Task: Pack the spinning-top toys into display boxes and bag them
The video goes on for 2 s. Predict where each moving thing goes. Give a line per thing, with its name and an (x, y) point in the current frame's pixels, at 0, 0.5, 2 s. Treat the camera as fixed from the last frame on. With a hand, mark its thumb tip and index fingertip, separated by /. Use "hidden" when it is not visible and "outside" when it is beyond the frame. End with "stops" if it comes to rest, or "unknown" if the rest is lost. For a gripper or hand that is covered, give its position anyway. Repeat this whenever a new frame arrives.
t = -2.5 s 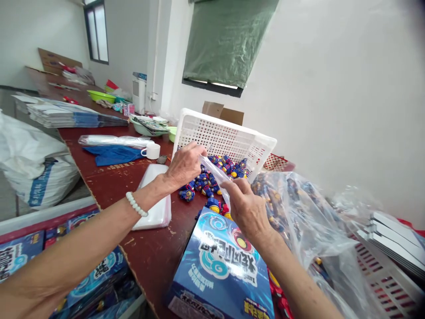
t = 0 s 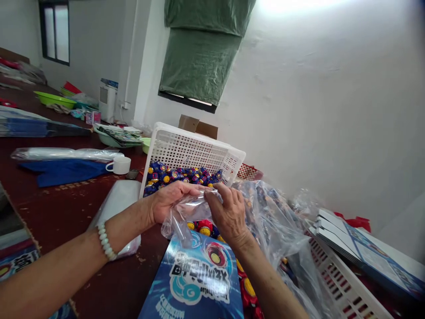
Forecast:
clear plastic bag: (189, 211) (191, 204) (207, 200)
left hand: (203, 195)/(218, 188) (204, 188)/(213, 183) (193, 178)/(187, 186)
right hand: (211, 195)/(207, 191) (220, 192)/(219, 176) (231, 208)/(226, 209)

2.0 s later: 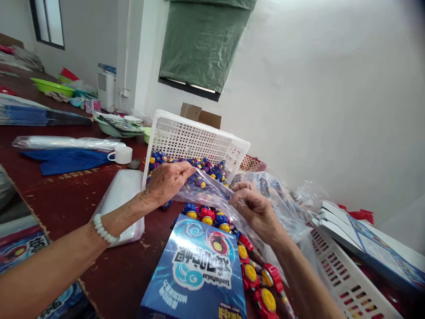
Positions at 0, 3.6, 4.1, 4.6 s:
clear plastic bag: (209, 191) (195, 230) (195, 231) (198, 228)
left hand: (195, 168)/(189, 177) (153, 264)/(159, 234) (136, 283)/(146, 274) (159, 252)/(165, 243)

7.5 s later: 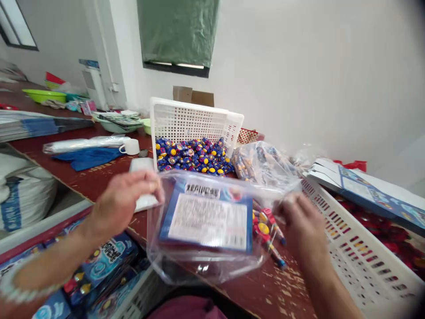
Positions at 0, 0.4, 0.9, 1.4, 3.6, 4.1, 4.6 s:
blue toy display box: (207, 222) (213, 214) (211, 214) (216, 208) (216, 208) (216, 208) (211, 205)
clear plastic bag: (216, 217) (220, 184) (208, 181) (210, 178) hidden hidden (220, 176)
left hand: (158, 174)/(160, 181) (173, 142)/(171, 139) (190, 149)/(185, 149) (170, 141)/(167, 145) unknown
right hand: (278, 201)/(275, 215) (280, 154)/(277, 160) (195, 188)/(205, 186) (251, 178)/(244, 174) unknown

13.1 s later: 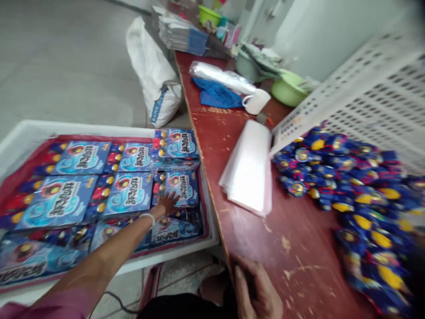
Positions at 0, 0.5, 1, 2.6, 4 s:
clear plastic bag: (249, 167) (249, 167) (255, 164) (297, 291) (253, 229)
left hand: (175, 184)/(177, 183) (252, 178)/(249, 170) (257, 169)/(254, 170) outside (267, 239)/(286, 201)
right hand: (242, 272)/(236, 261) (249, 282)/(242, 270) (249, 286)/(243, 266) unknown

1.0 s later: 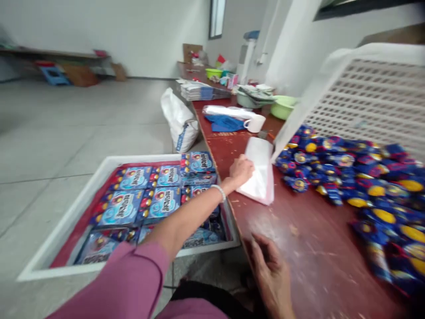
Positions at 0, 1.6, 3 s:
clear plastic bag: (256, 168) (296, 255) (259, 216)
left hand: (254, 168)/(252, 170) (305, 264)/(303, 265) (260, 208)/(272, 184)

